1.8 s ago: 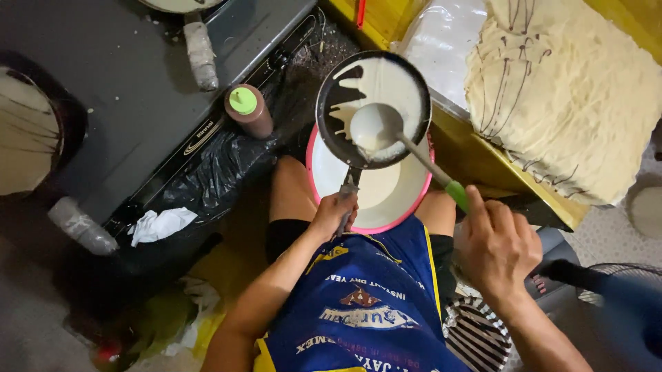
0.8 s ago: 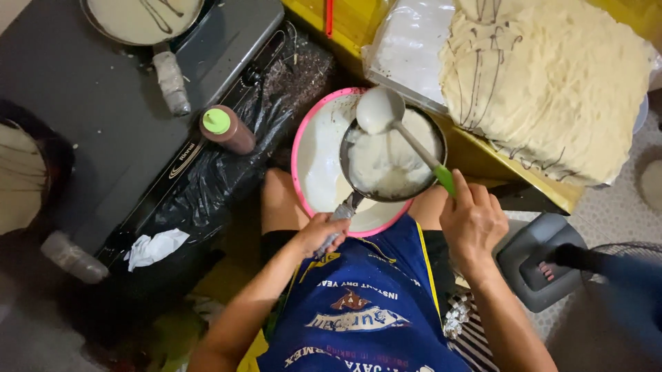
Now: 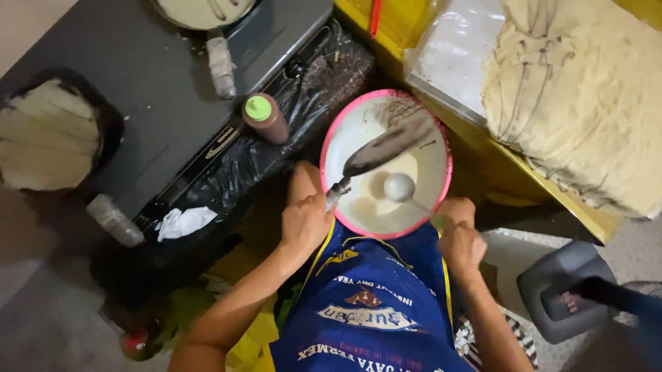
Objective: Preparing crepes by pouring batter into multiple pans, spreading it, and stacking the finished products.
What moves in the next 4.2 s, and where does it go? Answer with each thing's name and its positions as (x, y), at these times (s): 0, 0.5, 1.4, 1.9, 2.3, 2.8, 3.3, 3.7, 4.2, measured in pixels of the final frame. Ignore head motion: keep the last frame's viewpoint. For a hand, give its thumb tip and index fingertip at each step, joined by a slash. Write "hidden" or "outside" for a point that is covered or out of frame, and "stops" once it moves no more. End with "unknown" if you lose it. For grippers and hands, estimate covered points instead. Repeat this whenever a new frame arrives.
small black frying pan with wrapped handle: (387, 148) (380, 155) (150, 118) (47, 136) (51, 144) stops
small black frying pan with wrapped handle: (50, 134) (50, 134) (34, 41) (344, 103) outside outside (252, 75) (170, 141) (299, 148)
ladle with green handle: (419, 204) (407, 216) (418, 224) stops
chocolate squeeze bottle with green cap: (265, 117) (265, 117) (265, 117) (265, 117) (265, 117) (265, 117) (265, 117) (265, 117) (397, 118)
thin crepe with chocolate lines: (48, 136) (48, 136) (13, 44) (334, 105) outside (532, 20) stops
thin crepe with chocolate lines: hidden hidden (155, 120) (45, 138) (53, 148) stops
left hand: (331, 207)/(320, 204) (326, 207)/(326, 206) (190, 193)/(203, 201) (94, 203)/(132, 203) (86, 214)/(102, 214) (55, 239)/(86, 218) (354, 197)/(325, 163) (235, 247)/(235, 245) (296, 243)/(292, 243)
right hand: (447, 232)/(443, 221) (404, 224)/(409, 207) (108, 164)/(108, 170) (407, 198)/(379, 180) (549, 112)/(550, 116) (591, 85)/(620, 37) (339, 172)/(335, 169) (267, 154)/(295, 102) (378, 128)/(413, 94)

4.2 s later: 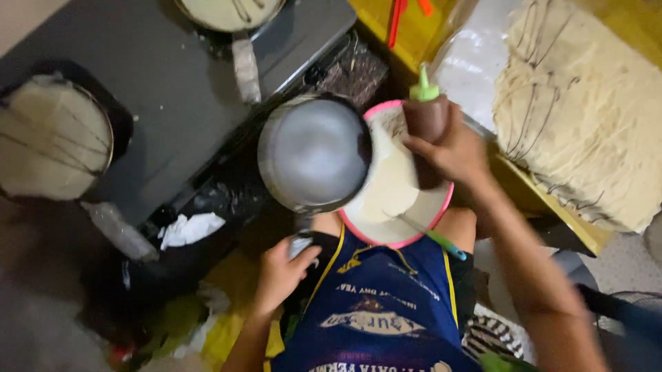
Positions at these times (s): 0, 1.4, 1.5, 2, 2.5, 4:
small black frying pan with wrapped handle: (314, 153) (142, 111) (130, 117) (366, 151) (386, 160) (418, 142)
ladle with green handle: (424, 230) (424, 230) (424, 230) (416, 225) (453, 208) (445, 167)
chocolate squeeze bottle with green cap: (426, 129) (307, 124) (296, 118) stops
left hand: (315, 250)/(309, 250) (263, 230)/(250, 232) (254, 242)/(249, 244) (342, 240)/(321, 244) (348, 213)/(327, 214) (386, 202)/(378, 212)
right hand: (407, 139)/(440, 106) (286, 141)/(311, 101) (279, 139)/(301, 102) (443, 225)/(444, 217) (498, 237)/(497, 226) (493, 224)/(491, 197)

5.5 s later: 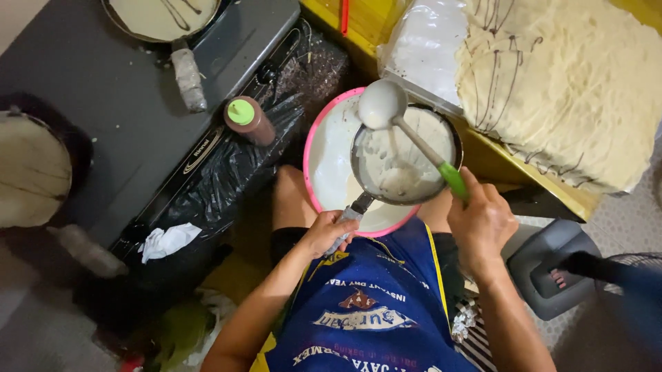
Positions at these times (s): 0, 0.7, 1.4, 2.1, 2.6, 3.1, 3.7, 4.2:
small black frying pan with wrapped handle: (407, 154) (366, 164) (357, 157) (303, 115) outside outside stops
small black frying pan with wrapped handle: (163, 12) (163, 12) (163, 12) outside outside (549, 20) outside (224, 76)
ladle with green handle: (414, 137) (397, 206) (401, 209) stops
thin crepe with chocolate lines: (163, 12) (163, 12) (163, 12) outside outside (546, 25) (495, 14) (495, 14)
left hand: (361, 221)/(351, 228) (309, 214)/(310, 212) (329, 212)/(329, 223) (285, 183)/(283, 202) (175, 61)/(189, 80) (140, 111)/(128, 121) (271, 182)/(254, 181) (313, 185)/(300, 170)
right hand: (459, 192)/(464, 169) (426, 226)/(423, 223) (221, 212)/(216, 198) (183, 31)/(217, 25) (412, 41)/(413, 49) (510, 132)/(517, 130) (551, 68)/(571, 33) (307, 168)/(297, 190)

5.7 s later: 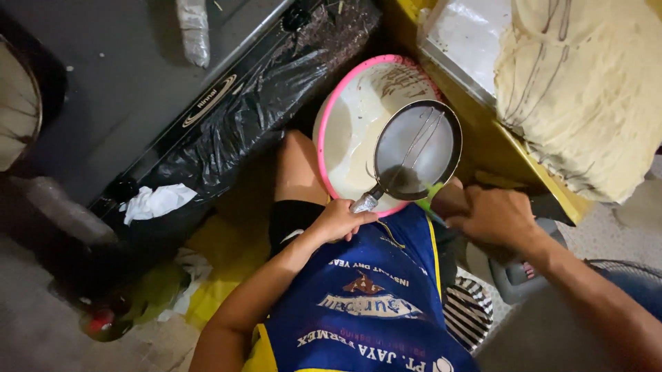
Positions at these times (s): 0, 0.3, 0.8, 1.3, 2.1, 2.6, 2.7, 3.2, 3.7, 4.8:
small black frying pan with wrapped handle: (418, 150) (353, 84) (96, 55) (373, 126) (394, 120) (384, 106) (388, 106) (421, 134) (433, 138) (438, 151)
ladle with green handle: (410, 197) (410, 197) (410, 197) (409, 184) (437, 153) (453, 113) (454, 119) (443, 137) (472, 137) (454, 136)
chocolate squeeze bottle with green cap: (455, 205) (458, 115) (349, 103) (248, 91) stops
left hand: (377, 219)/(360, 224) (334, 199)/(323, 204) (254, 220)/(240, 224) (339, 202)/(320, 212) (350, 166)/(336, 182) (338, 170)/(340, 190) (351, 183)/(352, 197) (380, 173)/(366, 191) (372, 197)/(354, 202) (374, 209)/(359, 218)
right hand: (441, 223)/(471, 204) (427, 114)/(459, 97) (260, 138)/(287, 78) (433, 193)/(435, 185) (489, 211)/(491, 185) (497, 186)/(508, 158) (509, 193)/(513, 165) (488, 203)/(493, 177) (497, 208)/(506, 186) (485, 204)/(497, 184)

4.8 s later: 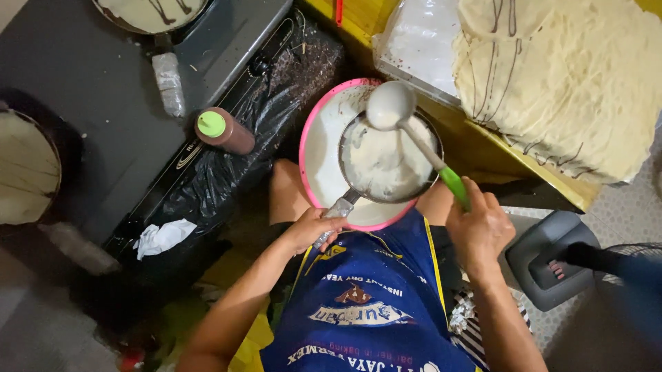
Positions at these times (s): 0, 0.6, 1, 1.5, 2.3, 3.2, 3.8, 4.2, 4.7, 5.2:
small black frying pan with wrapped handle: (21, 167) (21, 167) (21, 167) (21, 167) outside outside outside (226, 62) (118, 147) (371, 158)
small black frying pan with wrapped handle: (390, 155) (354, 147) (364, 146) (314, 149) (47, 168) (14, 169) stops
ladle with green handle: (418, 141) (433, 161) (396, 204) hidden hidden (403, 213) stops
chocolate squeeze bottle with green cap: (224, 130) (224, 130) (224, 130) (224, 130) (224, 130) (224, 130) (224, 130) (222, 129) (220, 128) (414, 183)
thin crepe with chocolate lines: (21, 167) (21, 167) (21, 167) (21, 167) outside (348, 29) (491, 8) stops
left hand: (350, 218)/(340, 229) (325, 213)/(314, 211) (312, 205)/(290, 207) (274, 194)/(240, 184) (142, 220)/(154, 223) (138, 242)/(118, 260) (301, 191)/(281, 183) (334, 172)/(321, 185) (202, 251)/(201, 253) (339, 229)/(328, 242)
right hand: (458, 200)/(464, 178) (462, 209)/(469, 196) (417, 226)/(411, 216) (268, 224)/(269, 215) (66, 218)/(77, 224) (542, 104)/(568, 70) (549, 44)/(573, 20) (333, 166)/(310, 194) (215, 152)/(224, 109) (396, 207)/(433, 179)

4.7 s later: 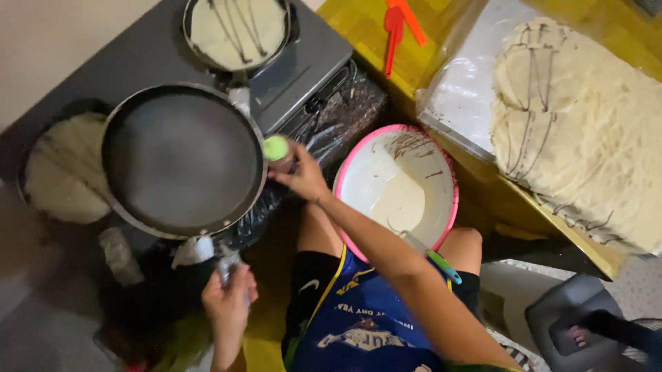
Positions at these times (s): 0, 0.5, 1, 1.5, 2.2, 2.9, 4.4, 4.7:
small black frying pan with wrapped handle: (183, 160) (409, 198) (429, 210) (399, 186) (147, 149) (385, 180) (387, 151) (412, 141)
ladle with green handle: (425, 251) (425, 251) (425, 251) (425, 251) (425, 251) (447, 229) (451, 179) (446, 194)
chocolate squeeze bottle with green cap: (279, 155) (458, 228) (482, 230) (449, 240) (285, 163) stops
left hand: (244, 267)/(243, 269) (375, 263)/(362, 274) (396, 267)/(382, 280) (368, 253)/(361, 267) (258, 273)/(261, 273) (351, 244)/(337, 253) (377, 242)/(373, 253) (385, 223)/(380, 236)
right hand: (269, 175)/(283, 138) (439, 249)/(474, 226) (462, 246)/(497, 226) (433, 254)/(459, 238) (297, 197)/(323, 151) (482, 252)/(482, 245) (517, 252)/(516, 221) (519, 266)/(506, 235)

